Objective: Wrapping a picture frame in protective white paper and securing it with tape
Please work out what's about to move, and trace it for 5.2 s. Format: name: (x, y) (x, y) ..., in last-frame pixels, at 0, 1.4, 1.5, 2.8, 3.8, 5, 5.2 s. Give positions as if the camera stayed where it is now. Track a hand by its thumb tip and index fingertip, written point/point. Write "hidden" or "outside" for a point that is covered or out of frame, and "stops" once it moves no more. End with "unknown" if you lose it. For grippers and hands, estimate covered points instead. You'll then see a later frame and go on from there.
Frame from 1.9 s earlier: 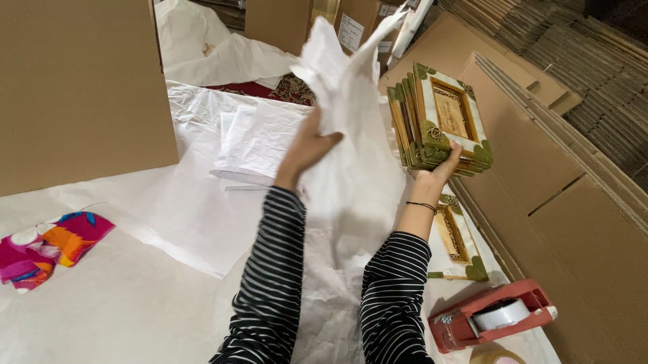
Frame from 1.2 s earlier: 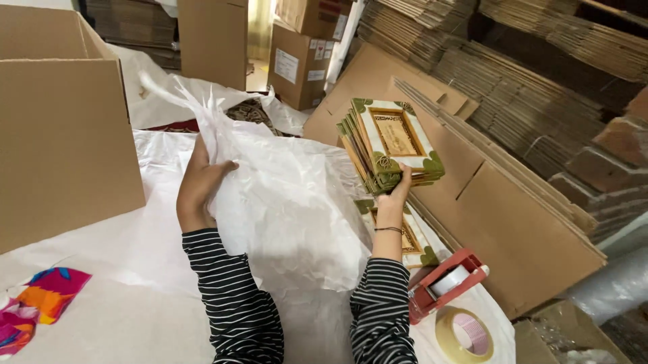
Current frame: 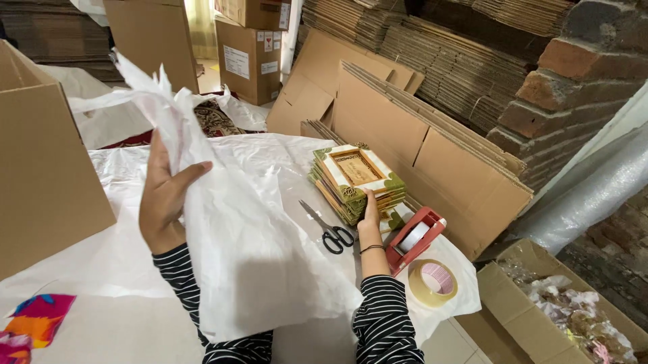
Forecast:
bundle of white paper sheets: (248, 217) (224, 353) (225, 356) (80, 245) (72, 300) (91, 287) (85, 289)
open cardboard box: (46, 167) (46, 167) (46, 167) outside outside outside outside
left hand: (223, 168)/(184, 121) outside/(139, 331) outside/(156, 334) outside outside outside outside
right hand: (360, 184)/(363, 198) (114, 199)/(120, 151) (48, 204)/(1, 123) outside outside (117, 302)/(113, 299) (131, 276)/(120, 267)

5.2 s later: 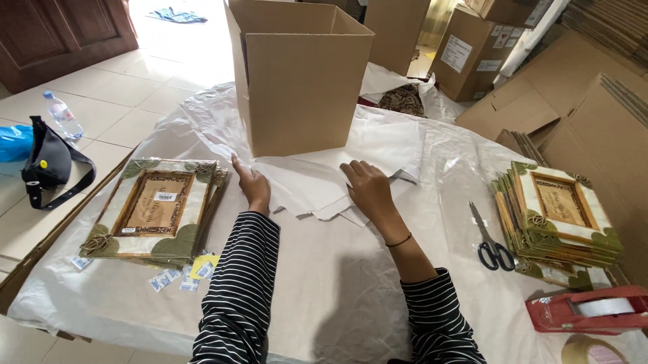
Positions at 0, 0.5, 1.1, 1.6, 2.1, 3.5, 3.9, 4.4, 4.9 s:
bundle of white paper sheets: (319, 174) (318, 179) (332, 178) stops
single white paper sheet: (339, 172) (335, 170) (388, 240) (368, 254) (380, 291) (393, 288) stops
large green and white picture frame: (156, 204) (156, 204) (156, 204) (156, 204) (156, 204) (150, 200) (144, 205) (358, 264) (382, 288)
left hand: (255, 172)/(232, 152) (269, 177)/(258, 150) (256, 162)/(233, 161) (247, 169)/(259, 164) (266, 289)/(266, 260) (161, 236)/(163, 217) (160, 243)/(158, 221) (380, 318)/(380, 307) (419, 351)/(426, 336)
right hand: (344, 179)/(342, 170) (352, 179)/(344, 171) (391, 308)/(391, 309) (435, 346)/(426, 331) outside/(465, 347) outside/(461, 343) outside/(461, 345) outside/(460, 346) outside/(460, 352)

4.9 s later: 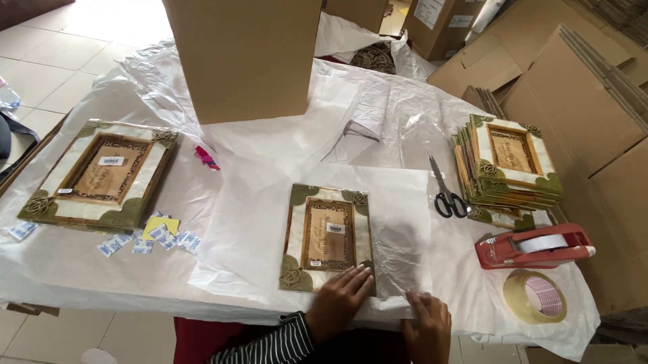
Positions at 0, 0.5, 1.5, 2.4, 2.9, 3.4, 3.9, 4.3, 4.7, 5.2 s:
left hand: (366, 293)/(373, 279) (318, 303)/(321, 262) (302, 311)/(297, 267) (275, 259)/(268, 251) (254, 244)/(243, 243) (248, 239)/(240, 239) (240, 235)/(234, 229) (321, 289)/(330, 260) (318, 281)/(324, 258) (317, 279)/(324, 253)
right hand: (407, 321)/(408, 292) (410, 325)/(409, 295) (369, 311)/(364, 282) (388, 279)/(403, 291) (411, 273)/(427, 294) (415, 271)/(422, 271) (314, 297)/(322, 265) (324, 298)/(324, 266) (323, 186)/(330, 158) (330, 176)/(331, 175)

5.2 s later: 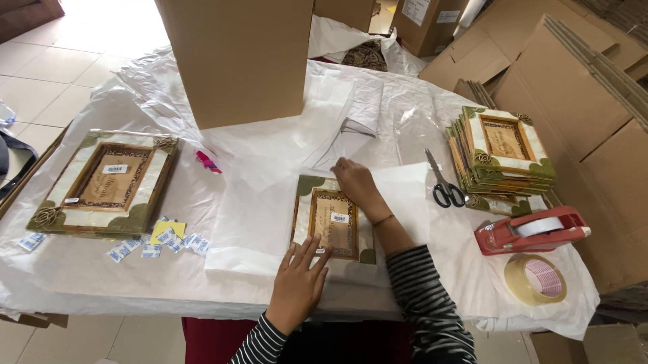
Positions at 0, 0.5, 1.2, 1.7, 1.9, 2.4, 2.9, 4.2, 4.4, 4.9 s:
single white paper sheet: (283, 220) (283, 214) (290, 216) (284, 217) (283, 218) (282, 216) (281, 224) (276, 248) (284, 253) (288, 230)
left hand: (327, 272)/(332, 246) (332, 269)/(330, 226) (299, 191)/(304, 172) (271, 171)/(271, 172) (259, 168)/(260, 169) (243, 168)/(247, 168) (273, 175)/(276, 152) (320, 190)/(322, 183) stops
right hand: (332, 173)/(334, 171) (336, 189)/(334, 189) (345, 188)/(341, 182) (384, 188)/(373, 185) (398, 193)/(386, 186) (412, 190)/(403, 184) (384, 196)/(379, 169) (381, 189)/(376, 191) (393, 193)/(388, 193) (421, 189)/(416, 190)

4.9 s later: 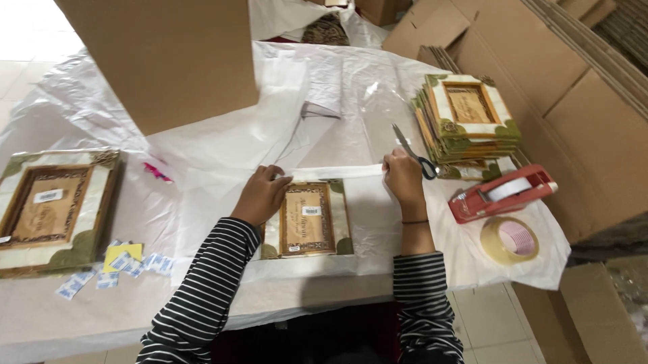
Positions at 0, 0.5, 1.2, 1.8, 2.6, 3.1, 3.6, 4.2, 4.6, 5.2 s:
single white paper sheet: (258, 233) (261, 224) (261, 227) (258, 236) (229, 217) (218, 222) (228, 216) stops
left hand: (286, 187)/(290, 181) (286, 187)/(291, 182) (285, 189)/(290, 184) (296, 197)/(292, 183) (314, 228)/(303, 184) (301, 269)/(304, 194) (298, 273)/(306, 192) stops
right hand: (391, 169)/(386, 171) (334, 190)/(338, 161) (349, 179)/(371, 160) (348, 186)/(358, 158) (304, 267)/(306, 261) (312, 252)/(316, 247) (391, 245)/(418, 240) (383, 254)/(398, 243) (358, 266)/(393, 255) (358, 250)/(376, 236)

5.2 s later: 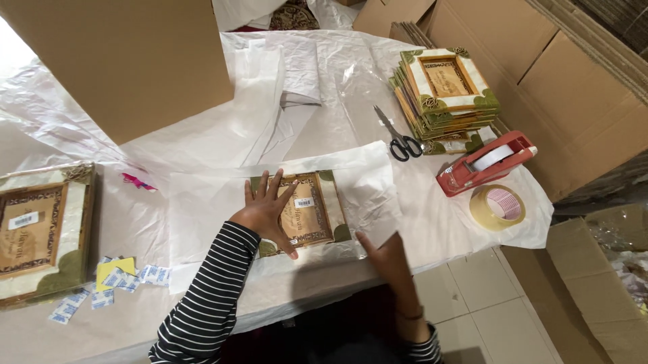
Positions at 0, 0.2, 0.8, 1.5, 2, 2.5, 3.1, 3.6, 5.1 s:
single white paper sheet: (221, 214) (218, 214) (225, 212) (222, 210) (221, 210) (223, 208) (223, 211) (223, 213) (239, 219)
left hand: (297, 262)/(296, 183) (298, 262)/(296, 184) (299, 262)/(296, 183) (298, 262)/(295, 183) (297, 259)/(295, 182) (299, 258)/(295, 183) (298, 260)/(296, 182) (303, 259)/(298, 180) (338, 186)/(335, 164)
right hand: (356, 233)/(372, 217) (384, 200)/(422, 171) (334, 166)/(334, 155) (325, 147)/(328, 139) (317, 183)/(329, 151) (345, 168)/(353, 141) (383, 157)/(389, 158) (372, 158)/(379, 162) (344, 140)/(349, 138)

